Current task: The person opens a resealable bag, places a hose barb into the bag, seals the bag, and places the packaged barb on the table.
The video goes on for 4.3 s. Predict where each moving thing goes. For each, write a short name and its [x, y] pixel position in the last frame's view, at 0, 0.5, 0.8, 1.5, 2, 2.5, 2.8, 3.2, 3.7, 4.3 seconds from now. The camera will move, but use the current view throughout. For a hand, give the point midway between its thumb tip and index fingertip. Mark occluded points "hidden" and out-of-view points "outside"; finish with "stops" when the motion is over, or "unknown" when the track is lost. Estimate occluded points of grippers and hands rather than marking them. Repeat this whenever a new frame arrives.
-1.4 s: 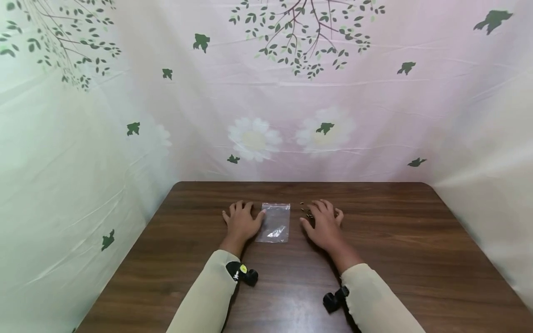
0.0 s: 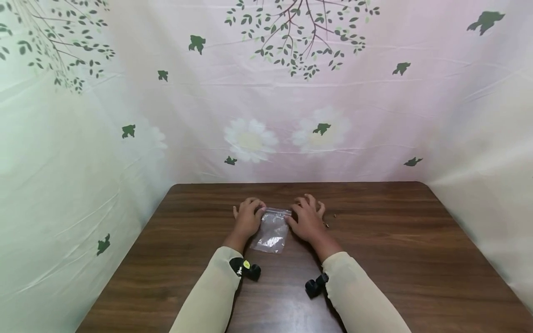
clear resealable plastic bag: [272, 230] [276, 233] [279, 238] [279, 243] [273, 239] [274, 232] [275, 230] [275, 231] [275, 230] [289, 230]
left hand: [268, 210] [277, 211] [286, 215] [293, 225] [296, 224] [296, 220] [293, 220] [295, 223] [297, 222] [293, 219]
right hand: [290, 213] [296, 222] [298, 230] [294, 243] [294, 239] [295, 239] [291, 239] [291, 240] [293, 238] [313, 230]

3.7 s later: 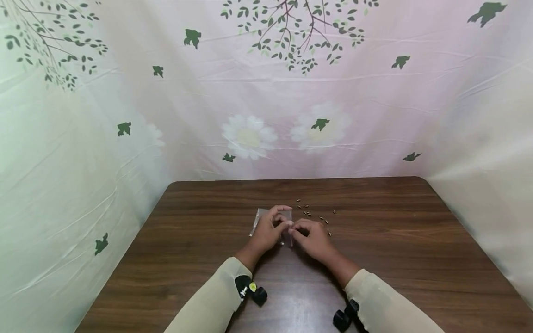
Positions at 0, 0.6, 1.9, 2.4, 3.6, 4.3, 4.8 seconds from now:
clear resealable plastic bag: [274, 227] [288, 226] [287, 228] [281, 229] [277, 223] stops
small metal hose barb: [327, 221] [327, 221] [327, 221] [327, 221] [327, 221] [327, 219] [306, 214]
right hand: [293, 235] [312, 225] [295, 222] [292, 227] [330, 221] [333, 221] [310, 218]

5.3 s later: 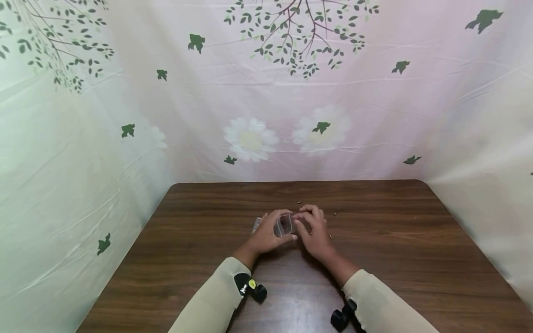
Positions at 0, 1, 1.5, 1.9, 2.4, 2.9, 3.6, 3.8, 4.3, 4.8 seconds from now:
small metal hose barb: [331, 236] [331, 236] [320, 227] [302, 219] [295, 217] hidden hidden hidden hidden hidden
small metal hose barb: [322, 220] [322, 220] [322, 220] [322, 220] [322, 220] [322, 220] [318, 215] [308, 214] [292, 220] hidden
right hand: [298, 222] [335, 234] [326, 231] [307, 221] [301, 218] [325, 216] [323, 217] [313, 218] [297, 225] [325, 213]

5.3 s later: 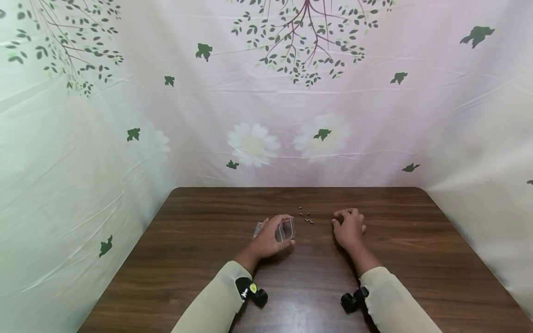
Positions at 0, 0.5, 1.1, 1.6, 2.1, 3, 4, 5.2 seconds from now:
small metal hose barb: [335, 219] [334, 221] [307, 218] [292, 225] hidden hidden hidden hidden
small metal hose barb: [311, 222] [311, 222] [311, 222] [311, 222] [311, 222] [311, 222] [311, 220] [294, 224]
right hand: [340, 220] [339, 223] [313, 221] [296, 231] [313, 223] [316, 224] [316, 223] [298, 227]

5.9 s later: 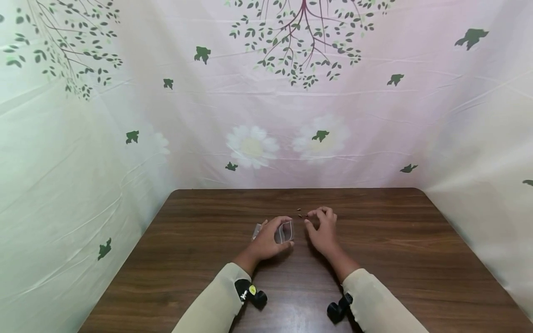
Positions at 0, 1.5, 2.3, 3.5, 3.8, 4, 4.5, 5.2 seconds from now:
small metal hose barb: hidden [308, 222] [291, 226] hidden hidden hidden hidden hidden
right hand: [311, 220] [313, 224] [296, 230] [310, 222] [309, 222] [309, 223] [310, 227] [307, 221]

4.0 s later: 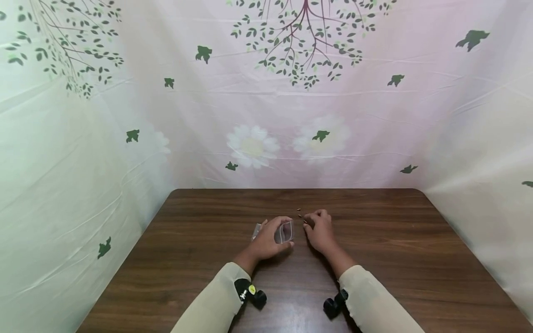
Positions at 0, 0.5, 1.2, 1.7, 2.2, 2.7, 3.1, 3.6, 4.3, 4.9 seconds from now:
small metal hose barb: [306, 222] [305, 222] [302, 218] [294, 222] [292, 223] hidden hidden hidden hidden hidden
right hand: [310, 223] [310, 226] [307, 221] [298, 226] [297, 226] [306, 221] [311, 218] stops

